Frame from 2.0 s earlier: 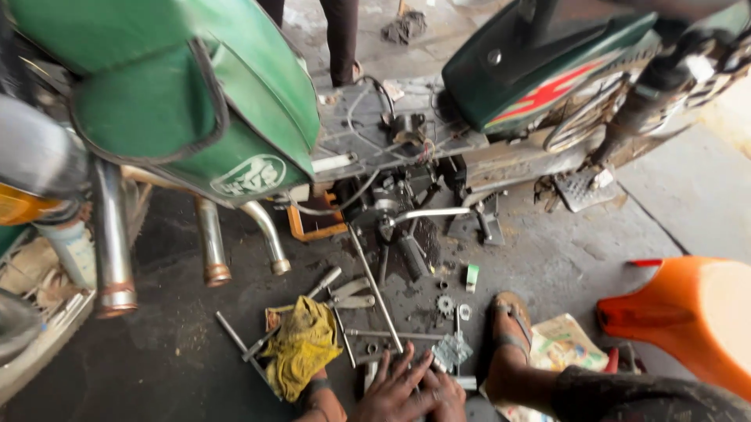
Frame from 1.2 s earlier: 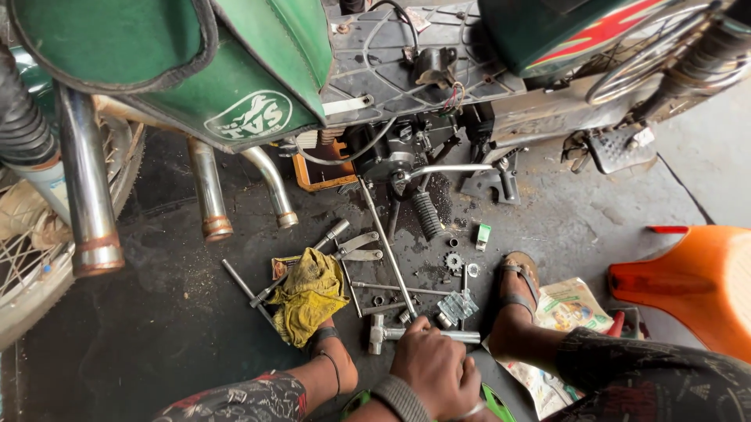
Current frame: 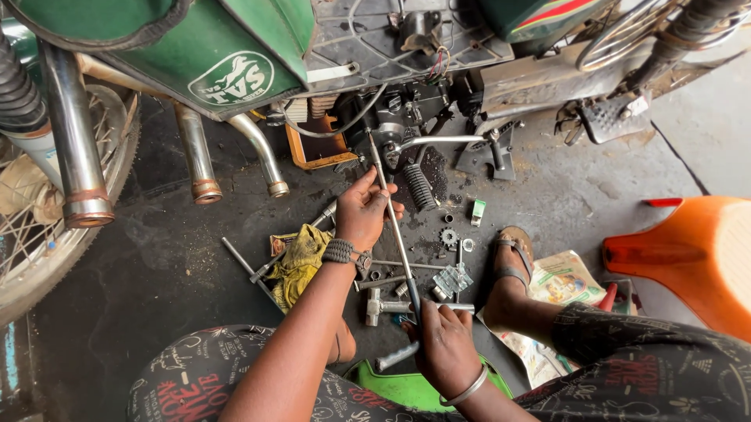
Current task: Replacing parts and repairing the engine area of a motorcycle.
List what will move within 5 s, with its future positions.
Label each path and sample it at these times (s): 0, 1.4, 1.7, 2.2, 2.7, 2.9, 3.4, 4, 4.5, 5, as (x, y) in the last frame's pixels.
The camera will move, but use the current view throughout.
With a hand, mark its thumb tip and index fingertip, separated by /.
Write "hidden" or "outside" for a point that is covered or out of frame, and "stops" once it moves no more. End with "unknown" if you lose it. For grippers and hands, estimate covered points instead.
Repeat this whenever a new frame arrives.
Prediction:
long socket wrench with black handle: (399, 240) (390, 225) (400, 232) (404, 288) (389, 244) (385, 227) (381, 229) (368, 229) (371, 227) (384, 274)
left hand: (385, 192)/(377, 166) (446, 325)/(440, 311) (429, 315)/(422, 299) (355, 212)/(364, 217) (357, 199)/(361, 201) (366, 170)/(374, 169) (366, 171)/(370, 165) (371, 252)/(376, 263) (386, 243)/(388, 263) (356, 209)/(371, 216)
right hand: (406, 328)/(418, 305) (416, 337)/(411, 314) (414, 333)/(420, 315) (426, 355)/(426, 357) (411, 297)/(413, 306) (389, 280)/(398, 280) (379, 280)/(391, 278) (375, 303)/(378, 285) (374, 309)/(377, 281) (392, 326)/(405, 318)

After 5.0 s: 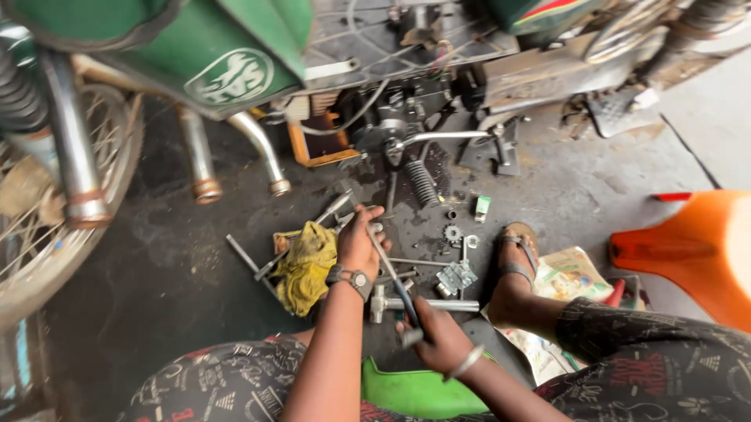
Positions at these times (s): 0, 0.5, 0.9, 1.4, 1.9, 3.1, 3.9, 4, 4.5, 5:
long socket wrench with black handle: (391, 272) (459, 198) (463, 193) (490, 174) (495, 163) (481, 183) (489, 171) (492, 164) (510, 125) (511, 169)
left hand: (362, 206)/(378, 213) (433, 155)/(453, 169) (426, 151)/(446, 163) (420, 242)/(428, 262) (445, 234)/(450, 251) (436, 164)/(449, 164) (420, 231)/(433, 246) (416, 227)/(428, 246) (424, 217)/(429, 236) (429, 223)/(435, 235)
right hand: (399, 324)/(412, 317) (448, 288)/(466, 286) (450, 280)/(467, 278) (443, 289)/(452, 274) (443, 307)/(444, 281) (473, 282)/(475, 278) (461, 285)/(465, 261) (460, 283)/(465, 259) (461, 276)/(460, 252) (458, 280)/(467, 266)

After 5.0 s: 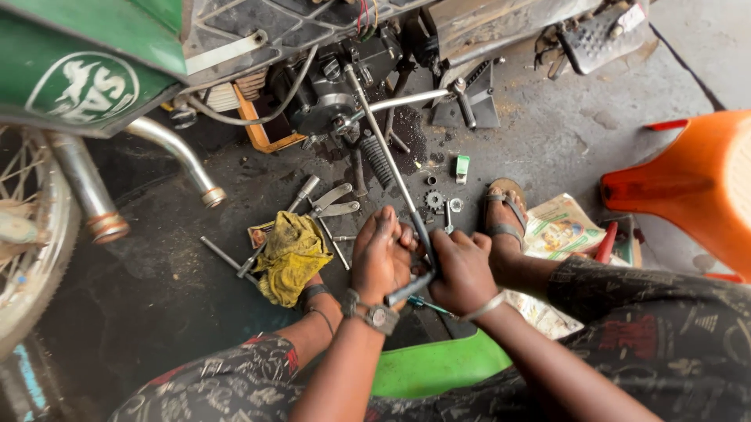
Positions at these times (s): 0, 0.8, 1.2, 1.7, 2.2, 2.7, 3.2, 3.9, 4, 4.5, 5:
long socket wrench with black handle: (393, 168) (503, 219) (487, 174) (461, 180) (464, 171) stops
yellow rag: (290, 257) (290, 257) (290, 257) (290, 257) (290, 257) (282, 250) (291, 265) (257, 292) stops
thin steel T-handle wrench: (345, 238) (345, 238) (345, 238) (345, 238) (345, 238) (345, 238) (345, 238) (392, 252) (394, 242) (396, 204) (397, 207)
left hand: (383, 211)/(391, 223) (380, 227)/(381, 222) (363, 237)/(362, 232) (377, 253)/(374, 247) (360, 245)/(361, 245) (321, 252)/(298, 236) (307, 266)/(277, 270) (409, 258)/(412, 246) (416, 256)/(413, 242) (426, 215)/(422, 210) (419, 206)/(411, 195)
right hand: (423, 267)/(431, 250) (529, 270)/(519, 254) (481, 231)/(477, 224) (453, 247)/(450, 248) (454, 236)/(450, 236) (438, 239)/(440, 238) (427, 242)/(430, 237) (423, 229)/(427, 230) (431, 212)/(428, 211) (440, 202)/(439, 200) (450, 188)/(440, 179)

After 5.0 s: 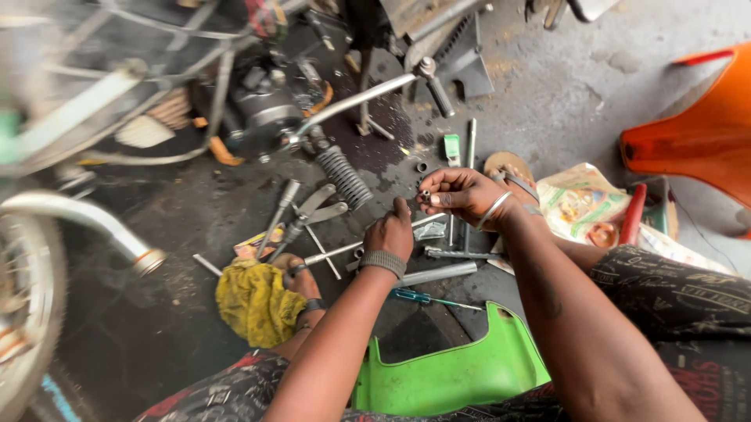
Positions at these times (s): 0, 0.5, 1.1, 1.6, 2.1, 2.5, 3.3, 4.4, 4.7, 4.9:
thin steel T-handle wrench: (366, 243) (323, 318) (332, 325) (341, 330) (338, 336) (340, 337) (341, 342) stops
small metal nut: (425, 197) (349, 132) (309, 69) (315, 58) (308, 57) (308, 66) (306, 69) (300, 64) stops
left hand: (403, 215)/(394, 201) (343, 356)/(326, 349) (346, 346)/(333, 330) (352, 353)/(340, 335) (348, 362)/(338, 343) (350, 364)/(340, 343) (349, 367)/(343, 348) (347, 369)/(342, 348) (346, 373)/(340, 351) (342, 375)/(341, 355)
right hand: (433, 199)/(421, 189) (348, 142)/(348, 133) (307, 67)/(313, 68) (311, 54)/(305, 82) (308, 54)/(299, 80) (291, 70)/(302, 77) (289, 66)/(297, 79) (302, 55)/(299, 88) (302, 51)/(311, 81) (303, 39)/(304, 81)

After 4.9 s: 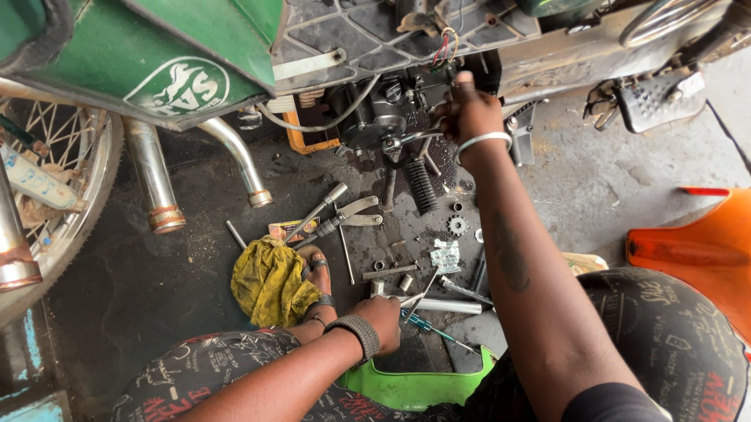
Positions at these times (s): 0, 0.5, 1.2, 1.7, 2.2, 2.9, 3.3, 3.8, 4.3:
left hand: (389, 329)/(386, 316) (389, 330)/(384, 315) (386, 325)/(381, 313) (390, 323)/(381, 312) (387, 322)/(378, 312) (386, 323)/(377, 312) (387, 325)/(377, 313) (387, 324)/(377, 313) (391, 313)/(380, 309)
right hand: (464, 72)/(450, 98) (447, 90)/(457, 95) (448, 84)/(440, 105) (456, 76)/(445, 103) (445, 80)/(443, 101) (450, 82)/(448, 101) (450, 83)/(448, 99) (455, 83)/(444, 97) (449, 85)/(447, 106)

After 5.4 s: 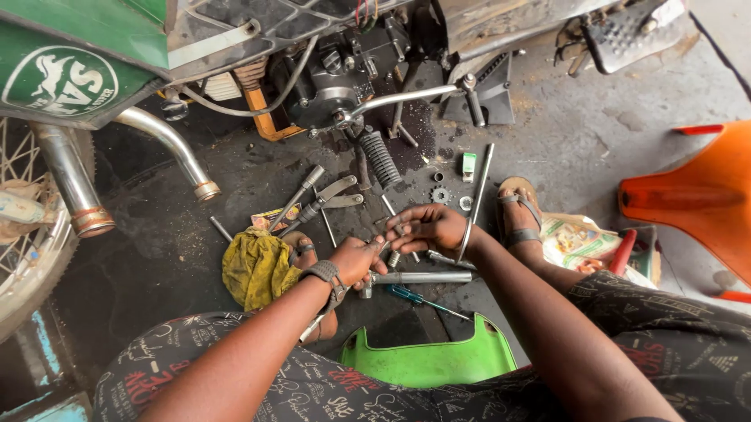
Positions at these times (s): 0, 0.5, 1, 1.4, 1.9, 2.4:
small metal nut: (386, 238) (404, 163) (374, 125) hidden hidden hidden
left hand: (380, 238)/(381, 262) (382, 255)/(370, 285) (389, 264)/(371, 286) (389, 269)/(367, 286) (391, 274)/(371, 285) (391, 276)/(369, 290)
right hand: (407, 226)/(391, 224) (408, 168)/(401, 147) (377, 120)/(376, 115) (369, 117)/(368, 113) stops

